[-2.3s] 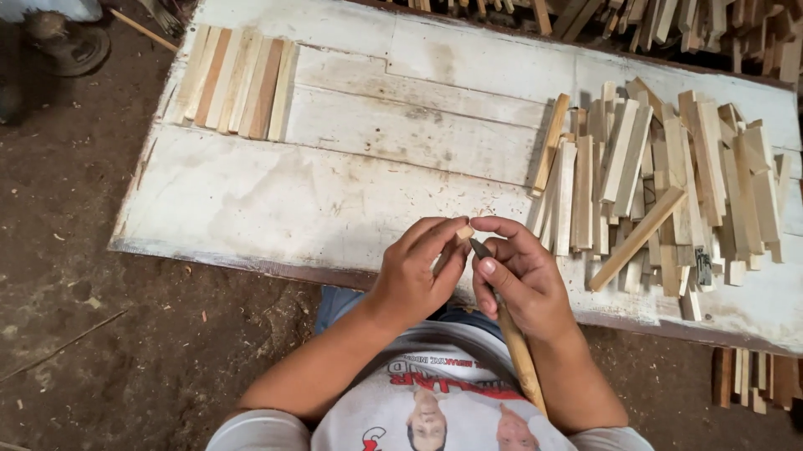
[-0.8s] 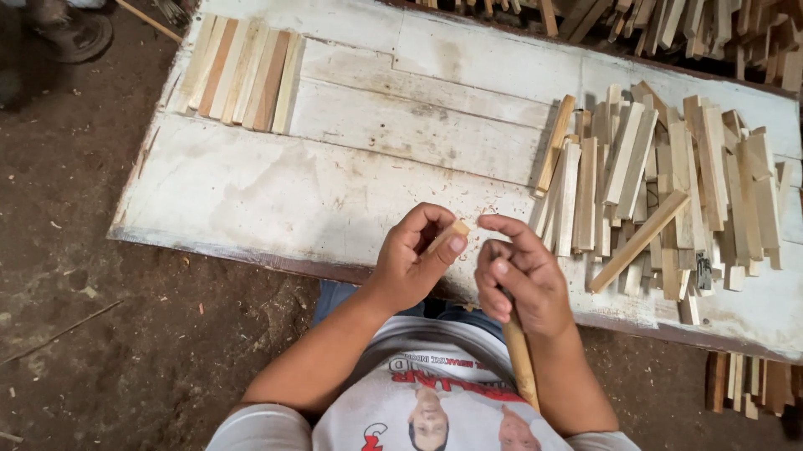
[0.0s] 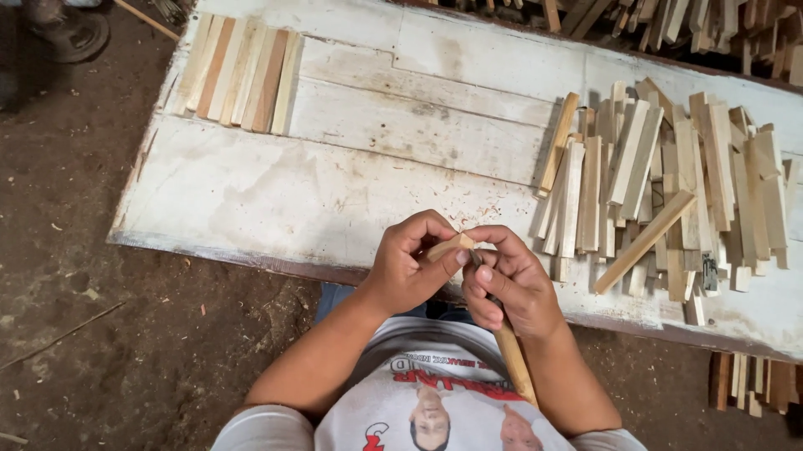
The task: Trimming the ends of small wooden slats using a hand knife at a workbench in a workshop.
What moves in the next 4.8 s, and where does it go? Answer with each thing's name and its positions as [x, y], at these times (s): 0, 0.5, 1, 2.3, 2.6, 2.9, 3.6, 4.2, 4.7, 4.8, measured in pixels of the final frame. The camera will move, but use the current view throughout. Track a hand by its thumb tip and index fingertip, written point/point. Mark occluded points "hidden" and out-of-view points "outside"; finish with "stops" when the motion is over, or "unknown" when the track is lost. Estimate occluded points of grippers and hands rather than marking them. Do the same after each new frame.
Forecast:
long wooden-handled knife: [506, 337] [510, 332] [503, 331] [505, 330] [496, 331] [495, 332] [501, 336] [506, 313] [515, 305] [518, 304]
pale wooden slat: [447, 249] [450, 238] [452, 243] [444, 244] [438, 246] [438, 249] [439, 258] [429, 257] [439, 277] [442, 249]
left hand: [463, 252]/[454, 248] [450, 233]/[455, 230] [448, 240]/[457, 229] [451, 240]/[449, 237] [453, 245]/[441, 236] [455, 247]/[439, 240] [460, 259]/[446, 249] [390, 274]/[420, 273] [466, 258]/[478, 237] [465, 236]/[478, 214]
right hand: [480, 271]/[471, 236] [492, 262]/[479, 217] [479, 261]/[470, 230] [483, 257]/[469, 219] [468, 264]/[457, 230] [468, 265]/[458, 234] [482, 272]/[469, 236] [480, 234]/[470, 220] [473, 247]/[474, 211] [489, 230]/[489, 193]

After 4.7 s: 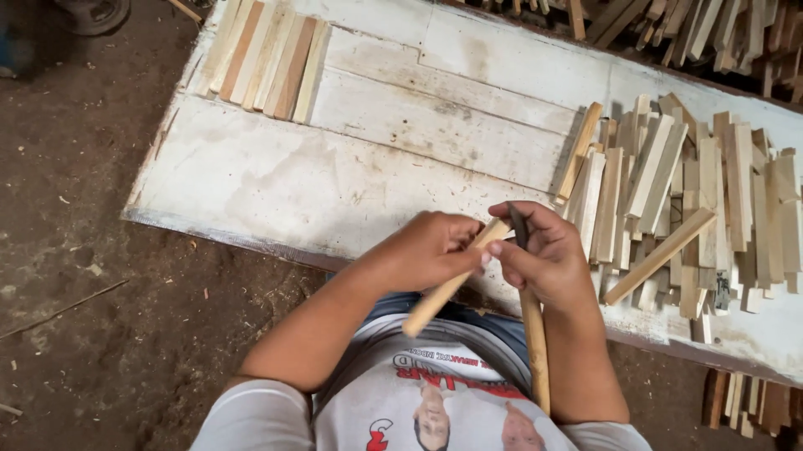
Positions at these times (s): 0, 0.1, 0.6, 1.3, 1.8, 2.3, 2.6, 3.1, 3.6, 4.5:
long wooden-handled knife: [532, 311] [536, 310] [510, 323] [513, 325] [536, 309] [507, 333] [508, 333] [511, 325] [508, 330] [513, 324]
pale wooden slat: [455, 277] [462, 249] [460, 233] [467, 236] [471, 246] [453, 238] [453, 241] [455, 252] [461, 239] [465, 243]
left hand: [485, 259]/[497, 240] [486, 238]/[501, 216] [466, 231]/[474, 198] [475, 234]/[481, 201] [484, 239]/[496, 218] [464, 238]/[456, 240] [468, 239]/[452, 246] [472, 252]/[458, 246] [459, 228]/[472, 228] [467, 236]/[474, 235]
right hand: [492, 249]/[496, 213] [511, 234]/[513, 197] [485, 249]/[486, 209] [491, 247]/[485, 210] [532, 224]/[526, 192] [482, 265]/[472, 224] [483, 263]/[472, 230] [492, 252]/[481, 223] [486, 262]/[477, 217] [493, 247]/[482, 214]

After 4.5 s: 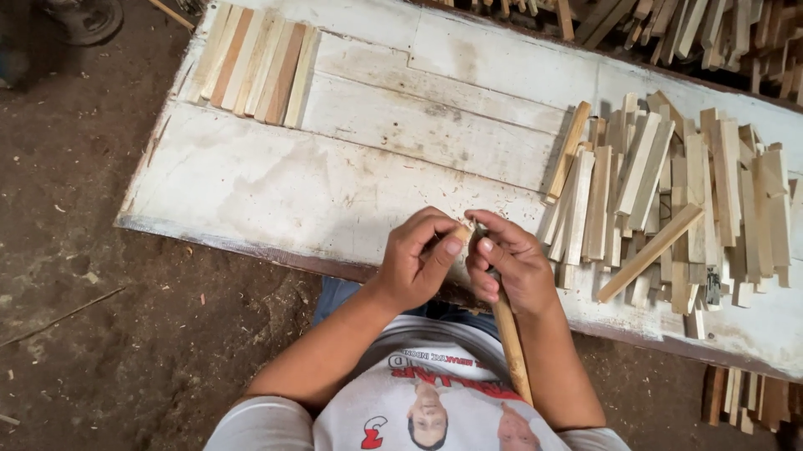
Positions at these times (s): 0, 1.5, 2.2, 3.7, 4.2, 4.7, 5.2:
long wooden-handled knife: [506, 322] [497, 323] [501, 214] [581, 263] [583, 327] [510, 324] [507, 336]
pale wooden slat: [452, 241] [455, 255] [422, 171] [304, 80] stops
golden wooden slat: [567, 152] [567, 152] [567, 152] [563, 143] [551, 127] [455, 233] [454, 247]
left hand: [456, 235]/[464, 234] [446, 228]/[451, 260] [408, 227]/[405, 207] [558, 135]/[536, 127] [571, 121]/[568, 104] [472, 228]/[477, 203] [465, 244]/[473, 218]
right hand: [484, 245]/[473, 213] [472, 253]/[464, 225] [463, 117]/[472, 88] [561, 162]/[565, 121] [610, 244]/[598, 217] [484, 252]/[480, 205] [482, 263]/[478, 220]

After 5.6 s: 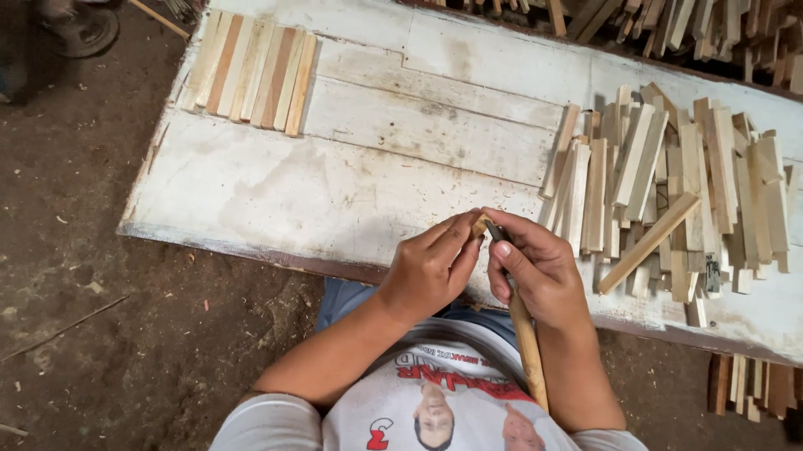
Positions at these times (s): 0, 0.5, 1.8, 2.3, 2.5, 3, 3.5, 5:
long wooden-handled knife: [523, 322] [538, 321] [507, 312] [509, 304] [519, 299] [510, 304] [510, 304] [508, 311]
golden wooden slat: [467, 238] [465, 235] [449, 221] [451, 212] [456, 210] [463, 224] [459, 230] [446, 212]
left hand: [479, 235]/[485, 210] [477, 231]/[481, 205] [462, 225]/[453, 227] [473, 226]/[455, 213] [474, 219]/[461, 211] [482, 236]/[475, 229] [478, 244]/[466, 234] [460, 214]/[457, 229]
right hand: [502, 248]/[490, 216] [526, 243]/[518, 202] [480, 247]/[470, 214] [487, 239]/[477, 208] [506, 226]/[495, 195] [488, 236]/[477, 211] [490, 230]/[477, 207] [486, 244]/[473, 204]

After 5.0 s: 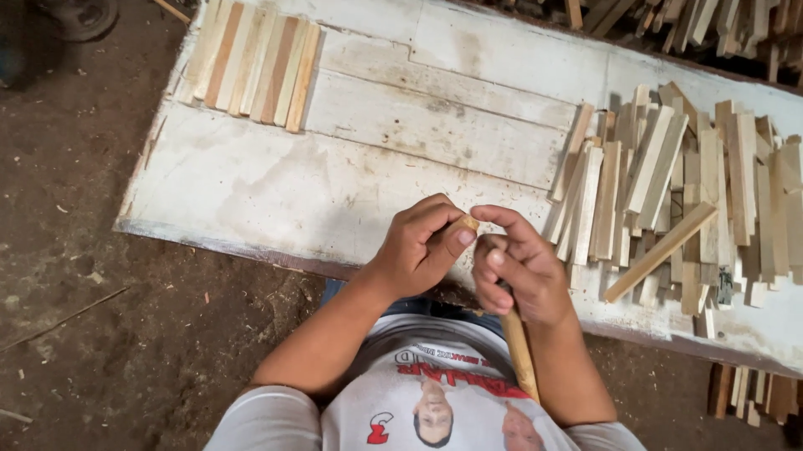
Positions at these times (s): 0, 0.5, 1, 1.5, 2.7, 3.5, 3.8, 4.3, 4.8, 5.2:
long wooden-handled knife: [513, 327] [510, 315] [542, 296] [527, 316] [518, 313] [500, 327] [512, 320] [497, 329] stops
golden wooden slat: [452, 233] [406, 243] [468, 278] [463, 232] [459, 240] [441, 240] [442, 246] [443, 234] stops
left hand: [466, 226]/[463, 240] [346, 232]/[401, 259] [409, 273]/[438, 255] [472, 242]/[471, 210] [472, 240]/[480, 215] [460, 241]/[449, 244] [460, 246]/[452, 240] [448, 234]/[445, 226] stops
right hand: [493, 255]/[480, 212] [490, 235]/[478, 203] [517, 225]/[524, 189] [515, 238]/[514, 199] [502, 232]/[492, 204] [475, 257]/[465, 224] [492, 239]/[479, 208] [465, 257]/[456, 216] [471, 254]/[460, 225] [470, 258]/[459, 219]

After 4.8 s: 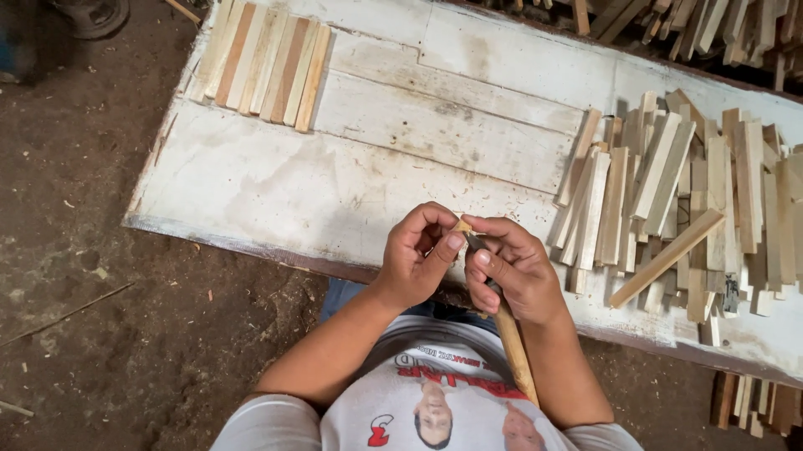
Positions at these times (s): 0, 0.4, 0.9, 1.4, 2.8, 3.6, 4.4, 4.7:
long wooden-handled knife: [507, 327] [506, 327] [504, 326] [506, 322] [503, 316] [459, 165] [391, 134] [499, 209]
golden wooden slat: [452, 236] [455, 237] [454, 232] [451, 232] [397, 226] [378, 110] [318, 76] [317, 79]
left hand: [455, 234]/[455, 229] [459, 236]/[455, 230] [442, 217]/[464, 229] [448, 217]/[462, 230] [340, 167]/[363, 164] [365, 163]/[357, 146] [324, 124]/[306, 126] [396, 139]/[375, 124]
right hand: [479, 254]/[470, 225] [479, 258]/[468, 219] [479, 254]/[469, 214] [479, 251]/[470, 223] [473, 248]/[467, 210] [402, 64]/[409, 56] [336, 50]/[343, 27] [434, 109]/[430, 78]

